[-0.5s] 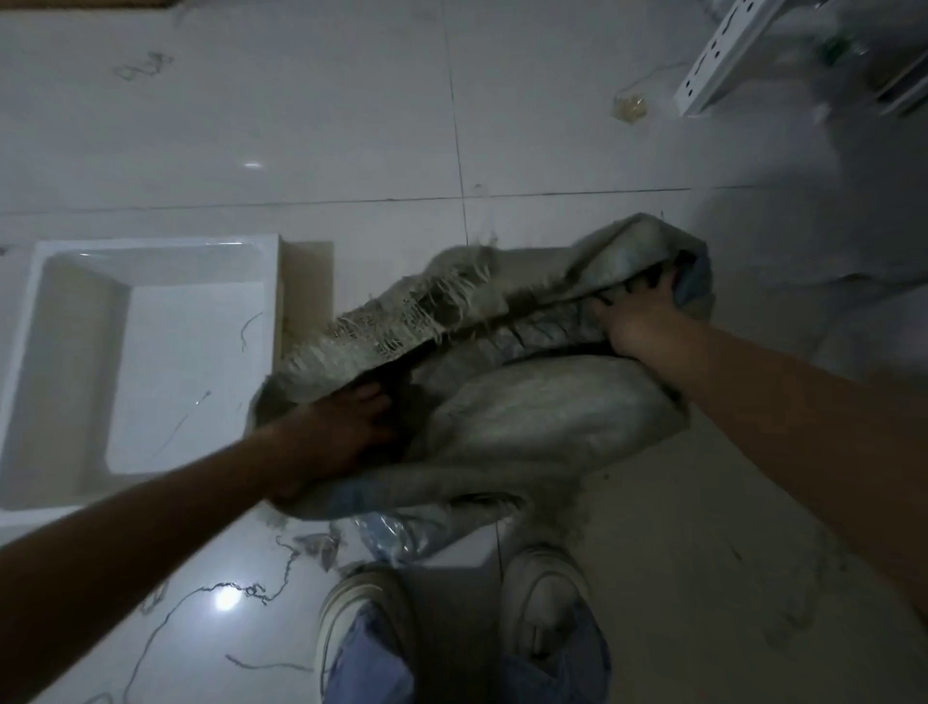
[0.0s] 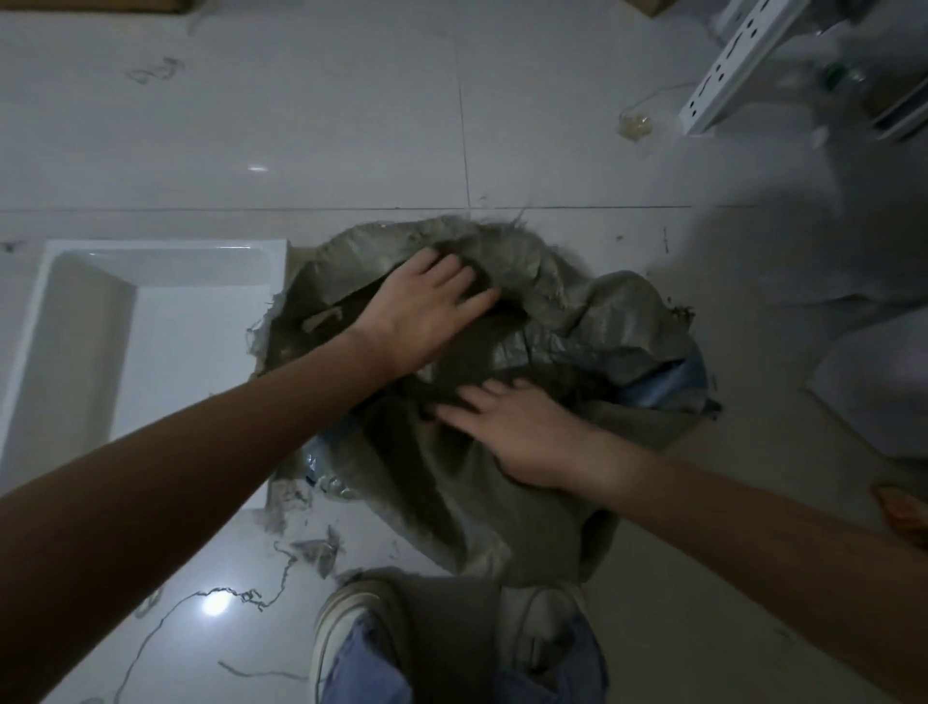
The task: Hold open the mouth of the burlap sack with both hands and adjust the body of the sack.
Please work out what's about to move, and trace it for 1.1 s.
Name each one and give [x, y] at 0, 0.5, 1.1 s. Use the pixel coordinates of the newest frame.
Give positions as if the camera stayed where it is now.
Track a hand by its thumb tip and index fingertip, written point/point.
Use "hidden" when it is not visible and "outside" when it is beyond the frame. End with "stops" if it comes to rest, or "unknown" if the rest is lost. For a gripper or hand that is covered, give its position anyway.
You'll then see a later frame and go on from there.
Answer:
gray-green woven burlap sack: [490, 385] [474, 387] [475, 399]
left hand: [452, 330]/[479, 287] [478, 336]/[468, 303] [424, 386]/[409, 344]
right hand: [473, 433]/[430, 397] [499, 383]/[481, 331] [563, 382]/[540, 320]

